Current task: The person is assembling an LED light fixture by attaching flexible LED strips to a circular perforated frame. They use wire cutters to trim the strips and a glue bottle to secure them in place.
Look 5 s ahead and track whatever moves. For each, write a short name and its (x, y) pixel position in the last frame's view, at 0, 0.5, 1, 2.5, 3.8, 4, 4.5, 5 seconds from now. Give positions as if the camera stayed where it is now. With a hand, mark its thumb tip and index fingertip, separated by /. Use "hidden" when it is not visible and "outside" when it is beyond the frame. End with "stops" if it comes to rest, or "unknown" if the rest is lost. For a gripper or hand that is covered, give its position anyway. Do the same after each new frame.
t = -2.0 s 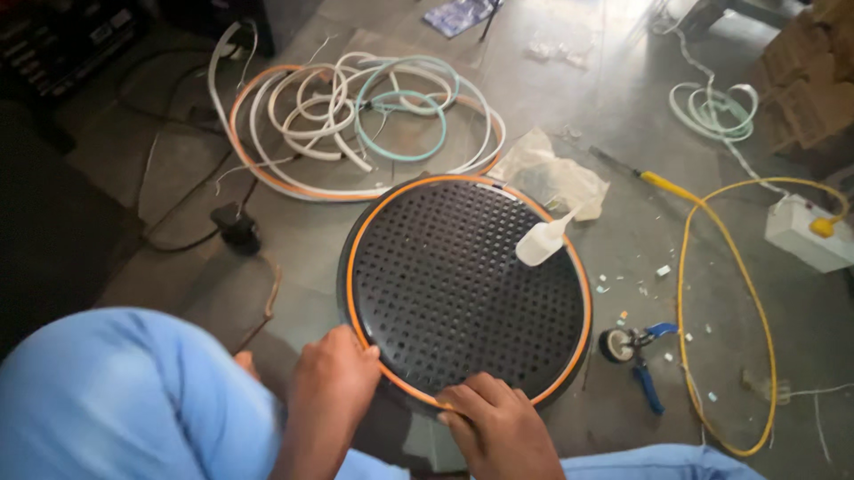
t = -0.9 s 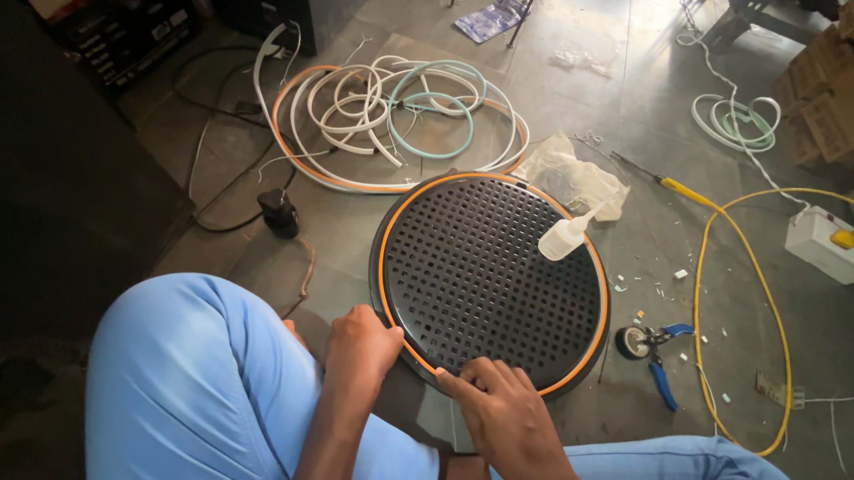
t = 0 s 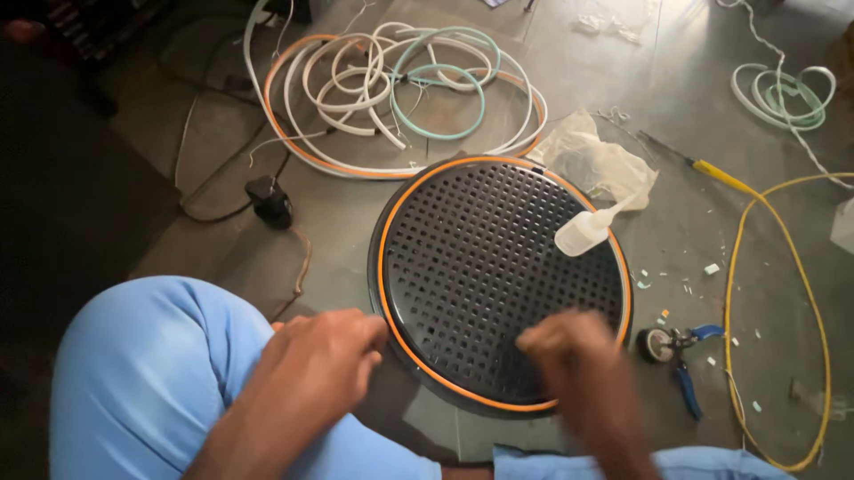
left hand: (370, 359)/(385, 341) (388, 395)/(402, 336) (403, 401)/(416, 349) (356, 280)/(349, 276) (355, 190)/(362, 195) (358, 192)/(365, 199) (387, 229)/(382, 222) (378, 219)/(376, 213)
right hand: (528, 346)/(541, 341) (454, 399)/(442, 377) (454, 399)/(438, 381) (446, 357)/(442, 341) (381, 286)/(388, 258) (380, 282)/(385, 252) (387, 291)/(384, 258) (401, 323)/(393, 302)

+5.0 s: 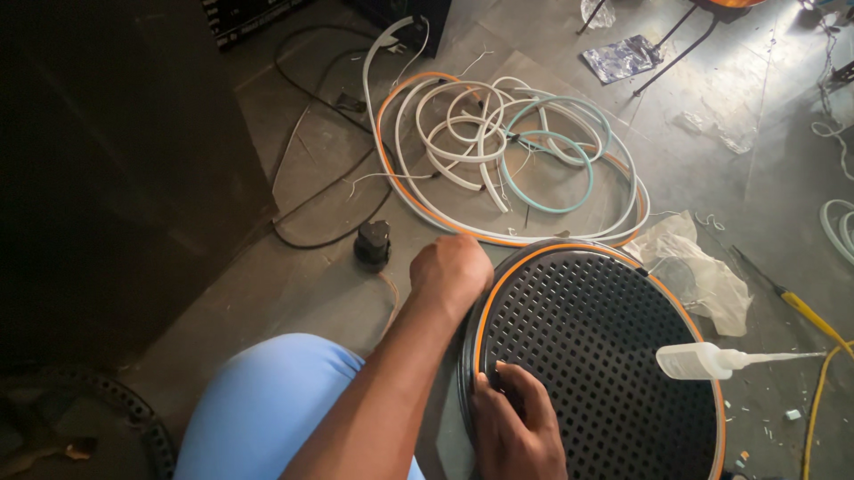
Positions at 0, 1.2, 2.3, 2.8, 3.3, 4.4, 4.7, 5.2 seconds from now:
white plastic glue bottle with long nozzle: (694, 361) (694, 361) (684, 358) (593, 370) (575, 356) (596, 373) (606, 382) (676, 387)
left hand: (474, 279)/(468, 269) (453, 330)/(450, 337) (445, 331)/(439, 336) (457, 335)/(440, 339) (453, 336)/(448, 340) (458, 336)/(441, 340) (457, 334)/(437, 341) (448, 327)/(432, 332)
right hand: (483, 403)/(480, 379) (481, 427)/(472, 398) (674, 369)/(673, 346) (584, 390)/(583, 347) (585, 385)/(564, 338) (586, 394)/(596, 353) (600, 403)/(605, 368) (688, 408)/(679, 370)

